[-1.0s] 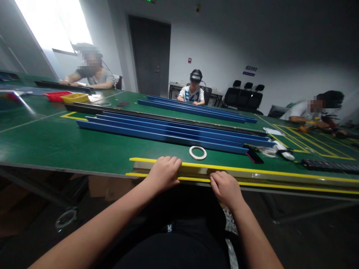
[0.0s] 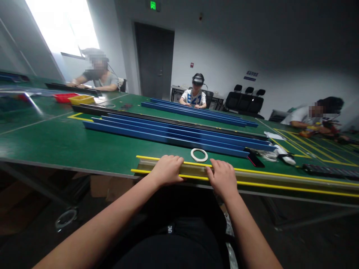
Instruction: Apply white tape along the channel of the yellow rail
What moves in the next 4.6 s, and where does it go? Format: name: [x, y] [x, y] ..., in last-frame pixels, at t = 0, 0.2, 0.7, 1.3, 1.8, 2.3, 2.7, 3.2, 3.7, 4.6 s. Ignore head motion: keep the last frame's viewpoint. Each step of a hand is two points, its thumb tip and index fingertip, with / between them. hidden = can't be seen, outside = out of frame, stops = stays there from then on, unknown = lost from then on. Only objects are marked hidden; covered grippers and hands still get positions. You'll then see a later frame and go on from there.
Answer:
long yellow channel rail: [247, 179] [247, 178] [255, 180] [263, 179] stops
left hand: [182, 179]/[181, 165] [182, 180]/[185, 162] [176, 179]/[171, 164] [187, 176]/[180, 164] stops
right hand: [210, 168]/[211, 165] [211, 167]/[213, 169] [223, 168]/[224, 170] [217, 166]/[218, 167] [208, 170]/[212, 178] stops

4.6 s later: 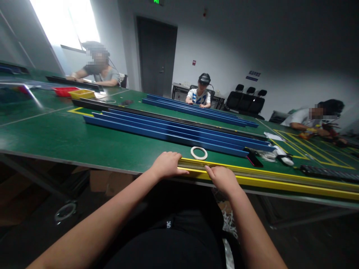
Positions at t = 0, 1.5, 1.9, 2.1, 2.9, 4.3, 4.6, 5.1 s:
right hand: [206, 168]/[212, 178] [206, 168]/[212, 177] [205, 169]/[212, 177] [205, 168]/[212, 178] [205, 168]/[212, 177] [219, 167]/[224, 171] [210, 169]/[209, 160] [196, 168]/[195, 162]

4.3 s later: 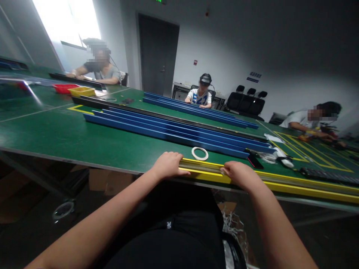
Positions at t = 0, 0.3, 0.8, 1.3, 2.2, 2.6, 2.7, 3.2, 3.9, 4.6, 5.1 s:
right hand: [221, 168]/[226, 172] [212, 170]/[211, 160] [198, 168]/[197, 162] [189, 167]/[189, 161] [187, 165]/[190, 160] [186, 164]/[190, 160] [187, 162]/[190, 160] stops

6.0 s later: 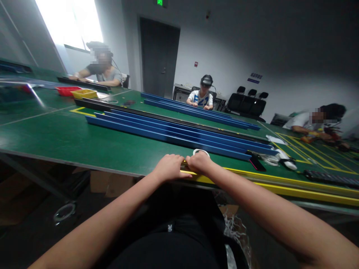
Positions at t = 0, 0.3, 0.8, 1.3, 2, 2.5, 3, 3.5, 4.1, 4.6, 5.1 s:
left hand: [191, 176]/[182, 164] [190, 176]/[182, 164] [191, 176]/[182, 165] [191, 176]/[182, 165] [190, 176]/[182, 164] [191, 176]/[182, 165] [191, 176]/[182, 164] [190, 175]/[182, 165] [191, 177]/[182, 163] [187, 165]/[188, 163] unknown
right hand: [187, 164]/[191, 162] [188, 164]/[191, 162] [188, 165]/[191, 162] [187, 165]/[191, 162] [187, 164]/[191, 162] [187, 165]/[191, 162] [187, 166]/[191, 162] [186, 166]/[191, 162] [198, 161]/[201, 162] [209, 165]/[211, 170] [211, 165]/[212, 169]

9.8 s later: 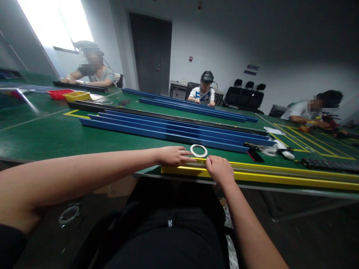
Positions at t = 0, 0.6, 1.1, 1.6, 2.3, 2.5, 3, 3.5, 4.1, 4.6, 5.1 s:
left hand: [183, 164]/[194, 165] [180, 164]/[189, 168] [180, 163]/[187, 169] [179, 162]/[185, 169] [179, 162]/[189, 169] [178, 162]/[188, 167] [176, 162]/[187, 167] [183, 164]/[193, 163] [182, 164]/[191, 168] [181, 163]/[190, 166] [175, 161]/[184, 162]

